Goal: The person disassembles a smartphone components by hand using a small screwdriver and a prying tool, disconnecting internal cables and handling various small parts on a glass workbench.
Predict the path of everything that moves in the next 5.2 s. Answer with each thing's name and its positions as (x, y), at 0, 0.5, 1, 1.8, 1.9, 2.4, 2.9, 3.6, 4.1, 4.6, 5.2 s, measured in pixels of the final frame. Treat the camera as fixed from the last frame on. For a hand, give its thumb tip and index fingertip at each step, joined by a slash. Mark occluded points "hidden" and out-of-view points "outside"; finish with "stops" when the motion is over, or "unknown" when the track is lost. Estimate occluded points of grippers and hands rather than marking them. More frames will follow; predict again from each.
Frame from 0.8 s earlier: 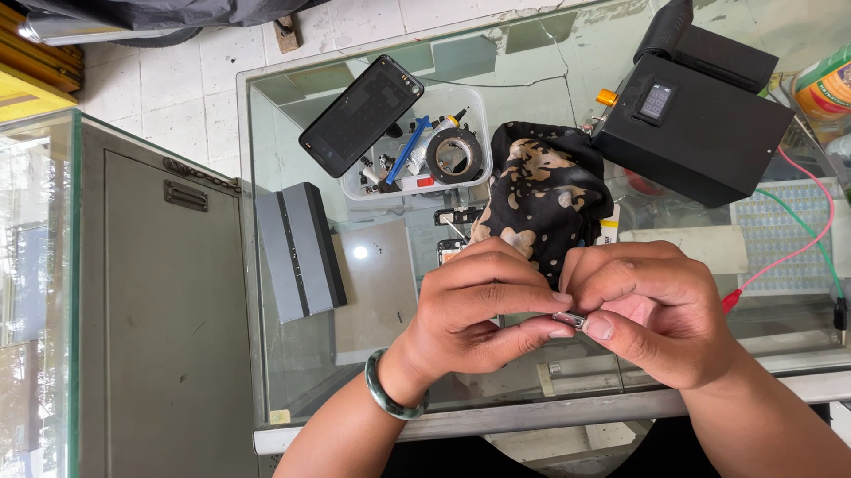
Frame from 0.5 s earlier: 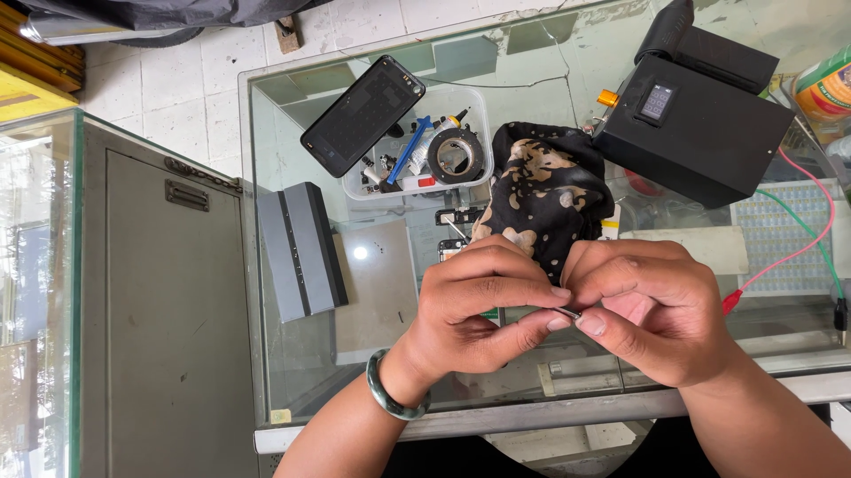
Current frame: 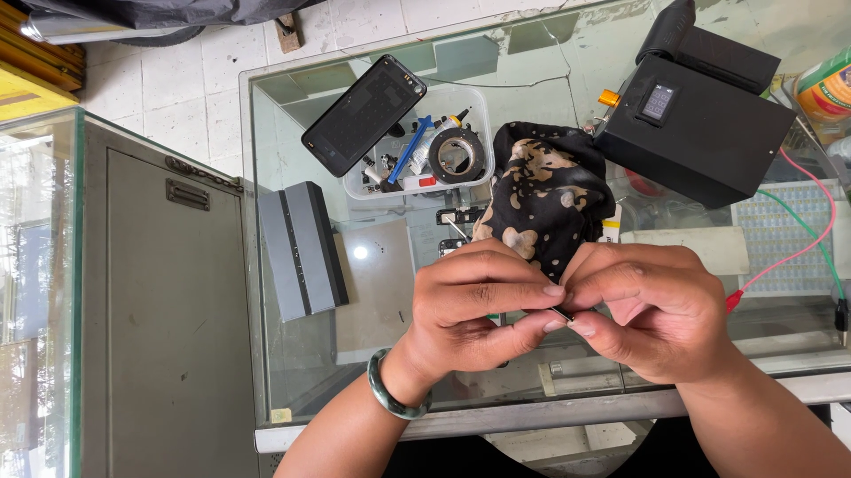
small silver phone speaker module: (562, 315) (571, 330) (571, 340) (568, 325) (568, 328) (570, 332) (571, 334) (533, 282) (478, 250) (445, 226) (472, 235)
black and tan camouflage cloth: (548, 193) (548, 193) (548, 193) (548, 193) (548, 193) (548, 193) (548, 193) (548, 193) (541, 190) (563, 177) (563, 177)
small black screwdriver with yellow cap: hidden hidden hidden hidden hidden hidden hidden hidden (488, 281) (480, 276) (504, 240)
left hand: (563, 317)/(554, 298) (553, 322)/(557, 320) (545, 333)/(562, 331) (561, 346)/(557, 310) (561, 349)/(556, 310) (562, 352)/(558, 313) (562, 352)/(559, 314) (523, 292)/(523, 277) (468, 253)/(473, 245) (436, 225)/(441, 224) (455, 241)/(463, 245)
right hand: (579, 317)/(571, 306) (586, 333)/(581, 315) (583, 348)/(584, 329) (587, 335)/(577, 332) (586, 337)/(578, 337) (589, 344)/(590, 344) (590, 346)/(592, 346) (548, 291)/(546, 289) (571, 214)/(547, 218) (497, 258)/(500, 242) (519, 244)/(508, 226)

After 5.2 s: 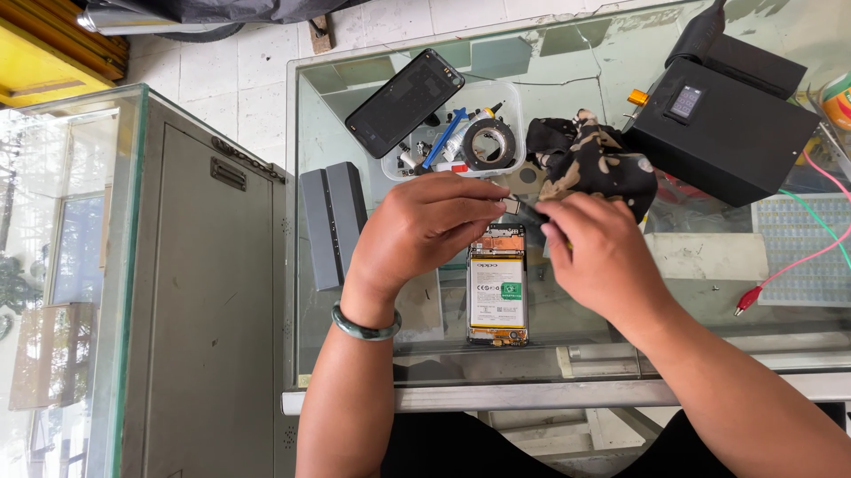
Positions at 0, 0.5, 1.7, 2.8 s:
small black screwdriver with yellow cap: (536, 218) (556, 201) (552, 202) (548, 205)
left hand: (494, 210)/(502, 213) (489, 211)/(492, 208) (464, 210)/(474, 201) (457, 205)/(472, 214)
right hand: (547, 227)/(537, 210) (572, 214)/(570, 203) (570, 217)/(566, 207) (572, 216)/(564, 210)

